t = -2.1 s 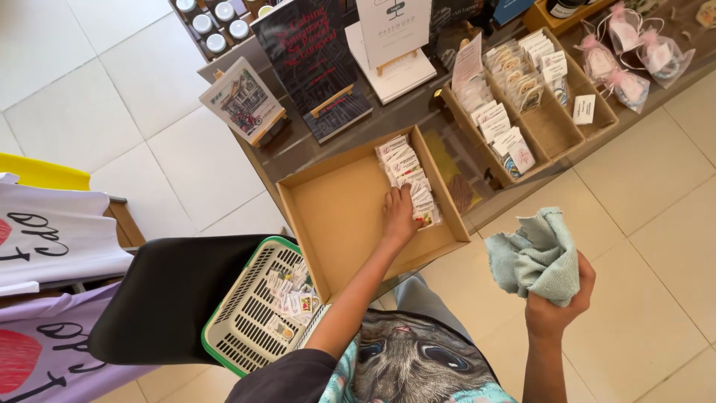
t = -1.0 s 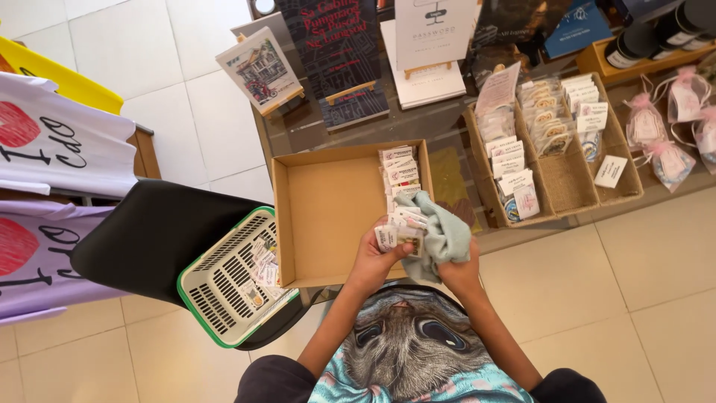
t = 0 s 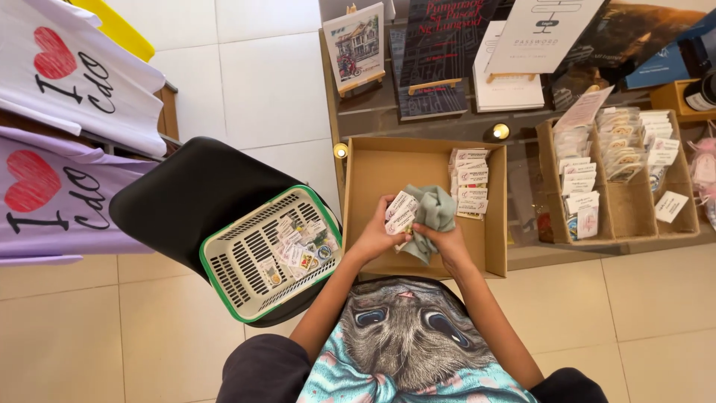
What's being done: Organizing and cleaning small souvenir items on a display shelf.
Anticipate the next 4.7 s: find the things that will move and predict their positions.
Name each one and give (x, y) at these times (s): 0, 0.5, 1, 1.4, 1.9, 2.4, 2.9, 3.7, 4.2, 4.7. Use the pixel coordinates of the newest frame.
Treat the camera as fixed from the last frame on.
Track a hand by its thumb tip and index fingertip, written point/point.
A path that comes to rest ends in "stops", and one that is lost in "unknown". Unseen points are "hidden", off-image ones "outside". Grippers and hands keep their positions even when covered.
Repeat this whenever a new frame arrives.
pale green cleaning cloth: (431, 215) (416, 220) (309, 331) (267, 330) (294, 268) (281, 215) stops
bunch of white-labelled souvenir packets: (402, 213) (381, 217) (272, 266) (261, 309) (265, 293) (258, 276) stops
folded white label card: hidden hidden hidden hidden (256, 300) (247, 299) (255, 300) (260, 302) (271, 272) (259, 255)
left hand: (410, 236)/(401, 200) (386, 230)/(376, 199) (280, 273)/(260, 260) (270, 307)/(254, 301) (266, 299)/(256, 301) (252, 299)/(245, 297) (259, 300)/(251, 295) (260, 305)/(260, 297) (268, 279)/(269, 272) (253, 263)/(256, 250)
right hand: (415, 229)/(423, 211) (406, 227)/(411, 214) (338, 337)/(320, 311) (293, 344)/(281, 322) (306, 279)/(318, 259) (296, 226)/(313, 216) (287, 274)/(286, 261) (306, 258)/(311, 249) (298, 246)/(299, 245) (275, 259)/(278, 255)

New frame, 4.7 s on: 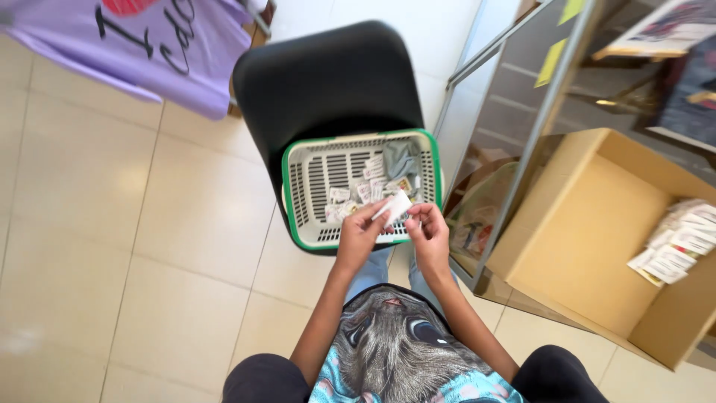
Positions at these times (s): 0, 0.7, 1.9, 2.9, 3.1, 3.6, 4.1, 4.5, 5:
folded white label card: (394, 206) (624, 223) (628, 206) (625, 230) (637, 233) outside outside (697, 227) (692, 227)
clear packet with pineapple souvenir: hidden hidden (608, 237) (598, 253) (606, 252) (668, 260) (699, 265) (666, 252) (652, 252)
left hand: (386, 213)/(390, 197) (622, 223)/(626, 208) (592, 206)/(591, 202) (618, 228)/(609, 229) (625, 229)/(622, 228) (676, 263)/(683, 222) (715, 263)/(711, 194) (684, 255)/(681, 205) (675, 233)/(664, 223)
right hand: (411, 218)/(414, 214) (623, 238)/(616, 233) (660, 233)/(683, 229) outside outside/(708, 221) outside outside outside/(711, 227) outside/(711, 230)

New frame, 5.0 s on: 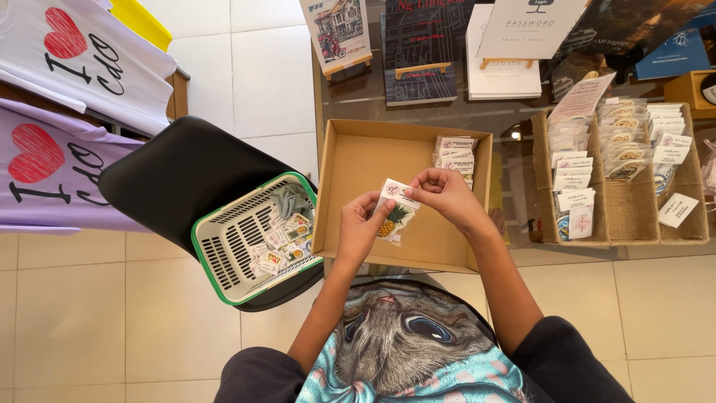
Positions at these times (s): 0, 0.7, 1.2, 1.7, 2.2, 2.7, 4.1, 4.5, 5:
folded white label card: (401, 194) (397, 194) (405, 196) (407, 195) (410, 195) (403, 186) (387, 194) (313, 215) (253, 264)
clear packet with pineapple souvenir: (390, 219) (387, 221) (395, 221) (398, 220) (399, 219) (394, 217) (380, 218) (308, 240) (259, 278)
left hand: (392, 202)/(394, 196) (388, 198)/(389, 195) (396, 198)/(397, 195) (399, 198)/(399, 195) (399, 199)/(399, 198) (393, 196)/(395, 193) (377, 201)/(379, 195) (308, 223)/(309, 216) (246, 267)/(245, 267)
right hand: (408, 192)/(410, 191) (468, 153)/(464, 138) (421, 183)/(417, 178) (416, 182)/(415, 173) (418, 180)/(421, 178) (402, 194)/(405, 173) (383, 200)/(391, 183) (309, 222)/(310, 210) (255, 267)/(260, 261)

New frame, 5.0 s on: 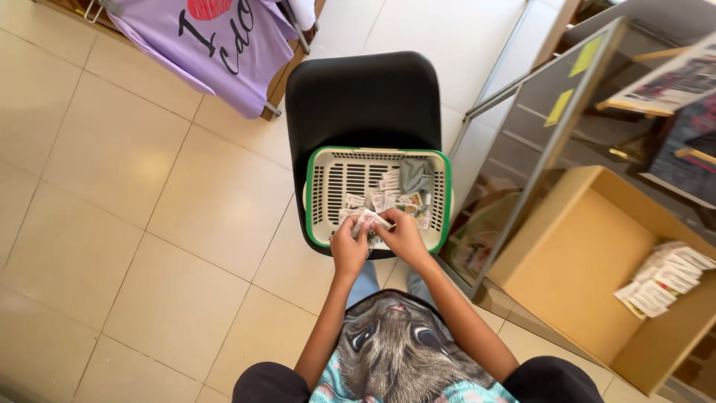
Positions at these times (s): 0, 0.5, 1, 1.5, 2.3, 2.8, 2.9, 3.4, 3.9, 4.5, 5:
pale green cleaning cloth: (415, 176) (406, 177) (418, 172) (573, 294) (624, 324) outside outside outside (694, 401) (678, 392) (647, 271)
folded white label card: (373, 221) (347, 211) (348, 204) hidden hidden hidden hidden hidden hidden hidden hidden
clear packet with pineapple souvenir: (373, 237) (345, 228) (341, 219) (337, 209) stops
bunch of white-labelled souvenir packets: (665, 279) (665, 279) (665, 279) (665, 279) (665, 279) (664, 282) (660, 283) (652, 281) (667, 302) (630, 263) (599, 254)
shallow brown cardboard box: (610, 278) (610, 278) (610, 278) (610, 278) (617, 277) (604, 269) (604, 269) (604, 269) (604, 269) (604, 269) (596, 269)
left hand: (367, 220)/(363, 219) (344, 215)/(342, 216) (345, 209)/(331, 201) (440, 219)/(439, 201) (513, 254)/(534, 217) (613, 296)/(641, 229) (611, 299)/(638, 224) (613, 297)/(635, 242) (637, 306)/(653, 281) (610, 271)/(608, 243) (573, 263)/(576, 222)
right hand: (373, 224)/(377, 219) (405, 193)/(425, 182) (425, 193)/(438, 190) (599, 332)/(624, 317) (585, 330)/(569, 309) (638, 395)/(653, 361) (633, 390)/(652, 357) (639, 392)/(650, 362) (643, 388)/(655, 359) (645, 370)/(647, 342) (599, 267)/(629, 239)

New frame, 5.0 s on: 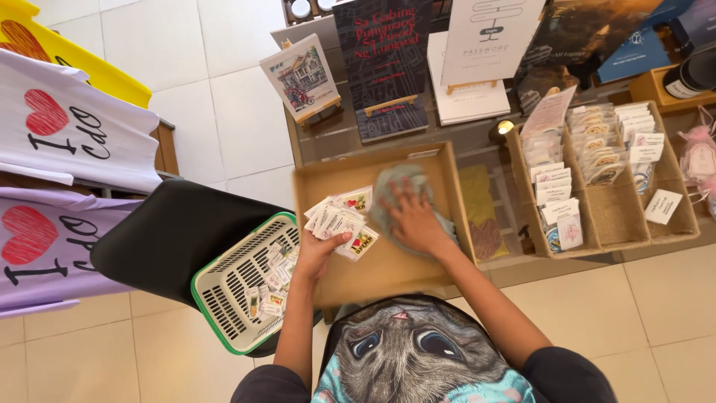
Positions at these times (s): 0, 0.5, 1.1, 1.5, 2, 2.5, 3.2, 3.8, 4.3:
pale green cleaning cloth: (405, 201) (401, 233) (401, 233) (401, 233) (401, 233) (401, 233) (401, 233) hidden hidden
bunch of white-labelled souvenir packets: (341, 223) (325, 232) (355, 246) (352, 248) (362, 239) (355, 255) (252, 346) (252, 349) (258, 347)
small white printed label: (423, 153) (398, 185) (403, 184) (415, 197) (420, 215) (422, 218) (295, 317) (294, 278) hidden
shallow brown cardboard box: (380, 224) (379, 256) (378, 242) (378, 242) (378, 242) (378, 242) (378, 242) hidden hidden
left hand: (349, 236)/(337, 205) (335, 245)/(320, 224) (362, 262)/(350, 235) (361, 263)/(349, 234) (366, 250)/(355, 228) (356, 273)/(340, 252) (255, 348)/(245, 343) (251, 351)/(247, 344) (257, 349)/(253, 343)
right hand: (397, 217)/(391, 186) (402, 196)/(400, 181) (402, 192)/(408, 190) (408, 202)/(409, 191) (410, 225)/(411, 218) (392, 230)/(402, 224) (282, 324)/(285, 313) (285, 284)/(278, 268) (282, 286)/(274, 281)

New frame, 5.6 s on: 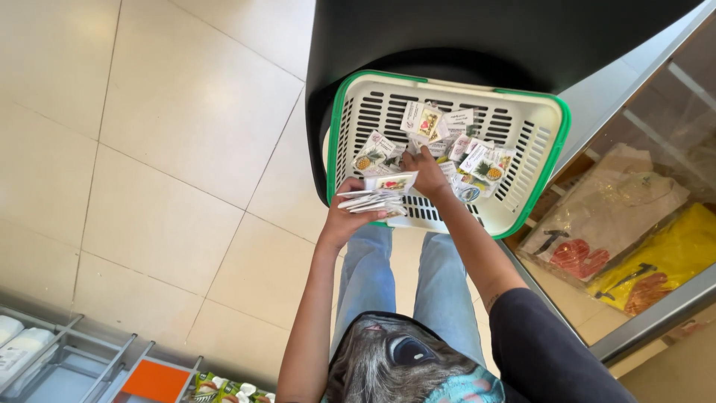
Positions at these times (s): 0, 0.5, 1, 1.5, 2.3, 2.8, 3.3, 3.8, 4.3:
bunch of white-labelled souvenir packets: (377, 196) (382, 168) (385, 168) (388, 161) (388, 165) (393, 176) stops
left hand: (385, 214)/(369, 194) (385, 182)/(374, 158) (382, 197)/(370, 156) (383, 164)/(380, 174) (370, 170)/(374, 135) (383, 166)/(376, 158) (389, 164)/(376, 171) (387, 184)/(374, 142) (370, 171)/(362, 151)
right hand: (410, 168)/(409, 167) (416, 175)/(417, 173) (418, 174)/(415, 164) (415, 184)/(413, 172) (423, 173)/(426, 176) (429, 180)/(435, 183) (426, 172)/(429, 177) (435, 179)/(432, 183) (438, 182)/(435, 185)

